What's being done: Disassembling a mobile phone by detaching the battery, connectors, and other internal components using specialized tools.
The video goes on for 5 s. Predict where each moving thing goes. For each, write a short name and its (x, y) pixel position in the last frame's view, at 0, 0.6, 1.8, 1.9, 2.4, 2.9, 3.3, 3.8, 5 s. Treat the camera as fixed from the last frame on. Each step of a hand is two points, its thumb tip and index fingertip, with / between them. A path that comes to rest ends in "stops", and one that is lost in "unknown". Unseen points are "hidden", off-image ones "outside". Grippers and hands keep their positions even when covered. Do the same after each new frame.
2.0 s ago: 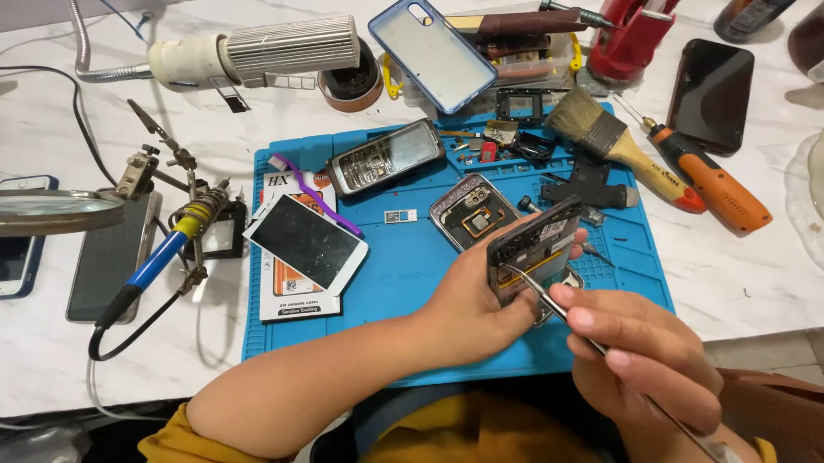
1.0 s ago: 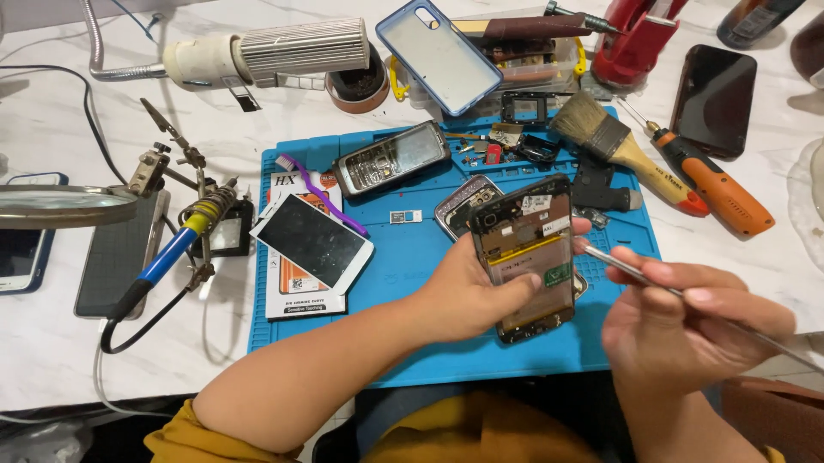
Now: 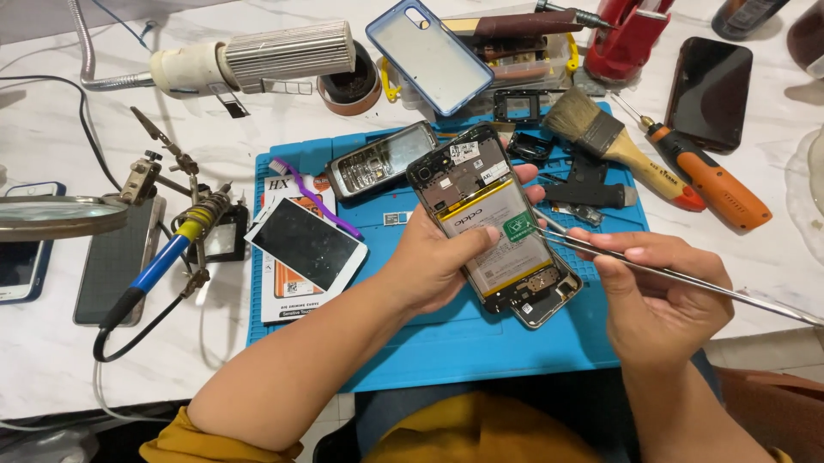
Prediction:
opened OPPO phone with exposed battery: (482, 219) (478, 212) (512, 272) (511, 275) (508, 283) (510, 289) (512, 287) (514, 279) (454, 200)
long metal tweezers: (676, 277) (676, 274) (694, 342) (697, 359) (695, 340) (681, 329) (684, 342) (687, 341) (610, 353)
left hand: (503, 230)/(519, 172) (493, 220)/(495, 141) (517, 293)/(569, 234) (519, 293)/(569, 232) (516, 295)/(572, 232) (513, 299)/(572, 233) (516, 294)/(571, 234) (518, 289)/(564, 247) (461, 200)/(482, 155)
right hand: (602, 257)/(635, 254) (630, 258)/(668, 261) (642, 312)/(671, 325) (632, 320)/(659, 328) (633, 301)/(677, 320) (639, 308)/(685, 320) (635, 312)/(669, 324) (634, 304)/(680, 325) (569, 318)/(578, 317)

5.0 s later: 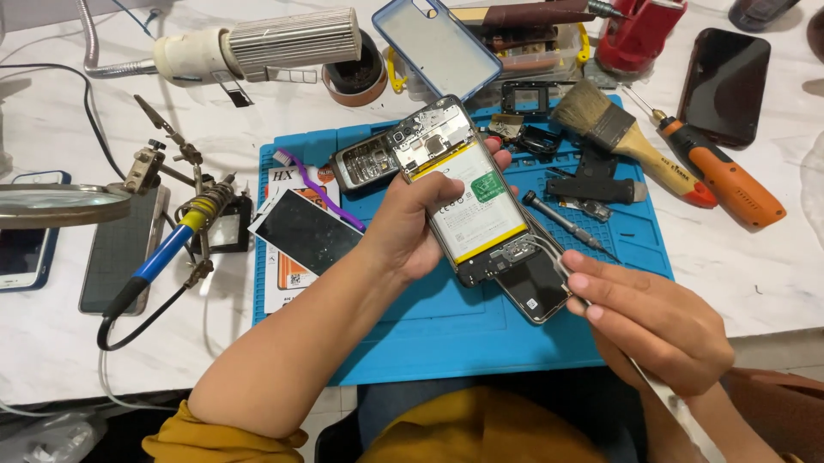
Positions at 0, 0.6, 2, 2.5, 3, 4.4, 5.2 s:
opened OPPO phone with exposed battery: (461, 190) (464, 205) (522, 274) (532, 278) stops
long metal tweezers: (618, 347) (686, 282) (737, 307) (731, 356) (746, 321) (732, 297) (735, 291)
left hand: (468, 190)/(490, 145) (392, 143)/(493, 148) (474, 189)/(580, 227) (483, 204)/(583, 232) (480, 203)/(584, 233) (484, 203)/(589, 238) (482, 207)/(593, 238)
right hand: (576, 312)/(586, 310) (641, 259)/(677, 257) (693, 280)/(704, 285) (643, 320)/(661, 305) (674, 308)/(685, 292) (695, 294)/(701, 284) (709, 293)/(700, 279)

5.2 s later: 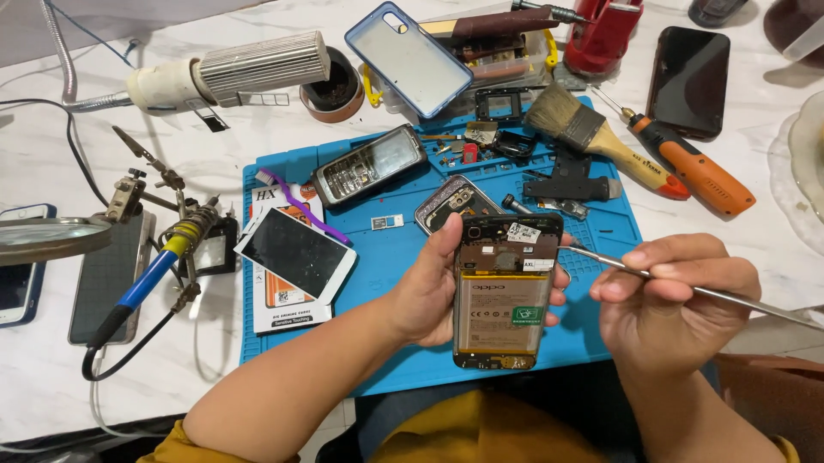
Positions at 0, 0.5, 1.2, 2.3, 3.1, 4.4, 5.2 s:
opened OPPO phone with exposed battery: (505, 291) (501, 280) (461, 244) (478, 263) (503, 295) (461, 249) (468, 252)
long metal tweezers: (689, 288) (702, 274) (560, 243) (571, 280) stops
gray precision screwdriver: (519, 208) (519, 208) (519, 208) (553, 220) (649, 240) (443, 154) (472, 149)
left hand: (453, 218)/(564, 241) (452, 213)/(550, 232) (411, 175)/(501, 192) (436, 189)/(521, 216) (474, 209)/(554, 253) (390, 168)/(494, 180) (406, 175)/(502, 194)
right hand: (674, 289)/(668, 276) (693, 273)/(711, 263) (556, 245)/(568, 230) (572, 230)/(568, 215) (618, 220)/(631, 215) (495, 165)/(540, 123) (486, 178)/(547, 130)

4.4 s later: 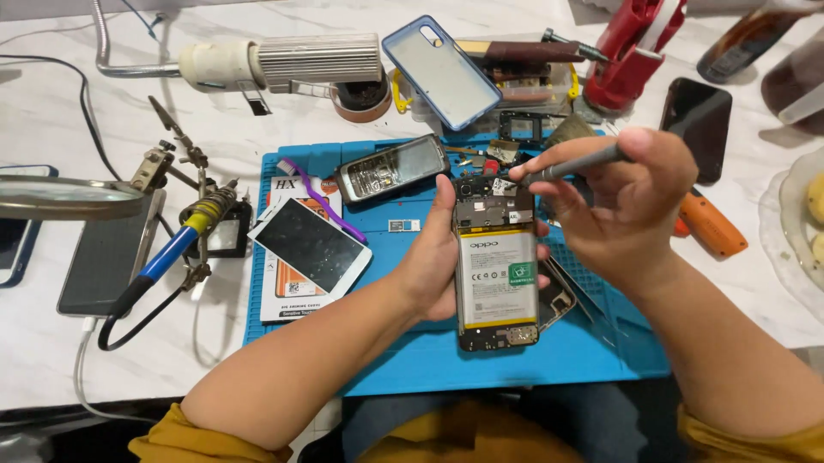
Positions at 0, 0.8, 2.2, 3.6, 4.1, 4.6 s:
gray precision screwdriver: (575, 165) (591, 161) (585, 152) (611, 141) (614, 135) (606, 148)
left hand: (439, 177)/(537, 201) (451, 185)/(539, 215) (467, 187)/(543, 228) (467, 188)/(541, 225) (466, 188)/(540, 222) (462, 185)/(536, 220)
right hand: (555, 185)/(623, 152) (540, 197)/(619, 159) (527, 197)/(604, 142) (543, 175)/(632, 136) (557, 171)/(628, 124) (558, 187)/(620, 147)

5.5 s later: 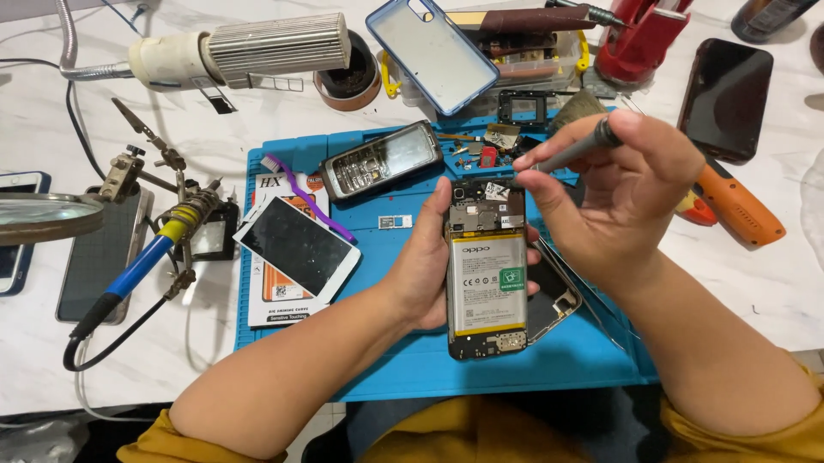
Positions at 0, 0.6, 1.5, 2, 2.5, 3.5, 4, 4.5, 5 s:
gray precision screwdriver: (570, 152) (561, 166) (571, 161) (564, 172) (556, 172) (552, 167) (561, 153) (580, 151) (575, 159)
right hand: (528, 176)/(616, 127) (532, 184)/(609, 150) (539, 182)/(622, 144) (531, 194)/(605, 159) (520, 192)/(597, 159) (516, 189)/(593, 141) (532, 180)/(598, 128) (542, 170)/(627, 117) (535, 179)/(632, 144)

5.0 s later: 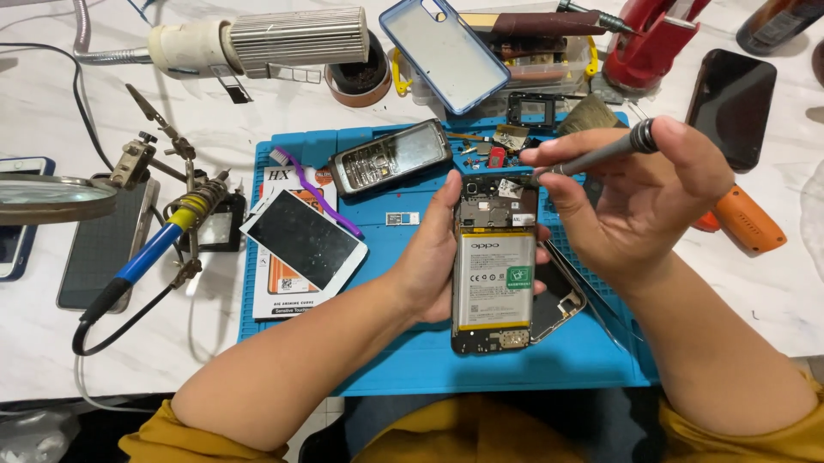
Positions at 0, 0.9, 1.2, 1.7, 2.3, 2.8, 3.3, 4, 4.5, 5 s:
opened OPPO phone with exposed battery: (496, 264) (441, 148) (445, 149) (454, 147) stops
gray precision screwdriver: (594, 157) (520, 157) (547, 165) (528, 169) (526, 168) (533, 171) (539, 174) (543, 176) (534, 185) (521, 174)
left hand: (452, 172)/(541, 205) (427, 182)/(458, 95) (432, 180)/(456, 95) (441, 179)/(466, 100) (438, 171)/(469, 102) (433, 166)/(467, 98) (437, 170)/(470, 100) (450, 181)/(466, 99) (445, 184)/(463, 97) (443, 182)/(468, 99)
right hand: (550, 176)/(654, 142) (546, 150)/(530, 184) (523, 171)/(548, 167) (552, 150)/(529, 160) (545, 154)/(536, 130) (524, 177)/(519, 157) (525, 176)/(516, 158) (518, 182)/(529, 166) (503, 188)/(529, 166) (535, 164)/(521, 159)

